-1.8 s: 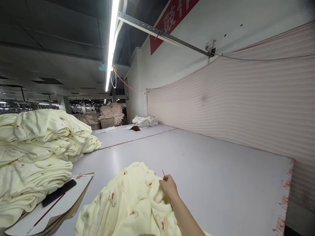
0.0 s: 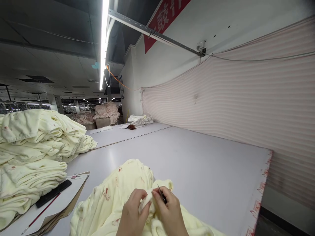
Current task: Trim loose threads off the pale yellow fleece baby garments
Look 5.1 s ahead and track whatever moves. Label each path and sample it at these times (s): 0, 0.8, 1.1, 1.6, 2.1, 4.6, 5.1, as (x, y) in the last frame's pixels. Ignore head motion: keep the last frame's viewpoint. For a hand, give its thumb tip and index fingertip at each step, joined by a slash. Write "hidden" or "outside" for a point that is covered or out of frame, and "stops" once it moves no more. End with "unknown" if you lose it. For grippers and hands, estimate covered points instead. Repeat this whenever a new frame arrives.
black thread snips: (163, 196) (159, 204) (160, 204) (163, 205) (164, 206) hidden outside
pale yellow fleece garment: (128, 200) (127, 200) (127, 201) (127, 201) (128, 200) (145, 185) (136, 195)
left hand: (148, 201)/(146, 201) (142, 203)/(144, 209) (143, 203)/(145, 211) (145, 205)/(146, 211) (151, 202)/(154, 205) (130, 184)/(131, 177) unknown
right hand: (154, 191)/(155, 199) (156, 203)/(153, 199) (156, 203)/(153, 202) (157, 202)/(154, 202) (158, 205)/(155, 202) unknown

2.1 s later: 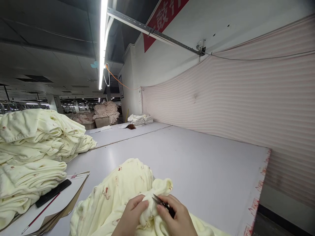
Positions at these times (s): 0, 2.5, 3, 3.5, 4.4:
black thread snips: (163, 205) hidden outside outside outside
pale yellow fleece garment: (128, 199) (145, 184) (136, 193) (119, 212) (105, 228)
left hand: (150, 200)/(153, 203) (130, 183)/(130, 176) unknown

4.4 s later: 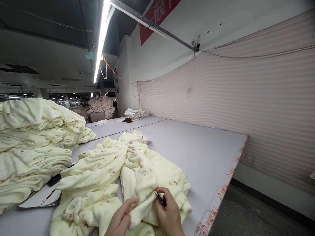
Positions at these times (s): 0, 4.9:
black thread snips: (161, 199) (164, 215)
pale yellow fleece garment: (123, 184) (131, 182)
left hand: (132, 215)/(140, 204) (149, 207)/(157, 202)
right hand: (159, 199)/(156, 193) (163, 217)/(159, 208)

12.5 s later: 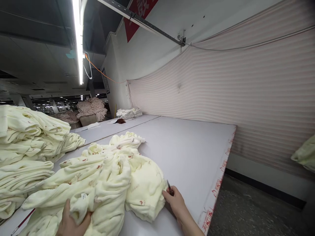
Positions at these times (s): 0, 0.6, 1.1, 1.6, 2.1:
black thread snips: (170, 189) (151, 218) (146, 207) (144, 210) (140, 212)
right hand: (167, 189)/(170, 193) (141, 214)/(144, 210) (141, 205)/(138, 202) (139, 210)/(135, 204) (135, 216)/(131, 205)

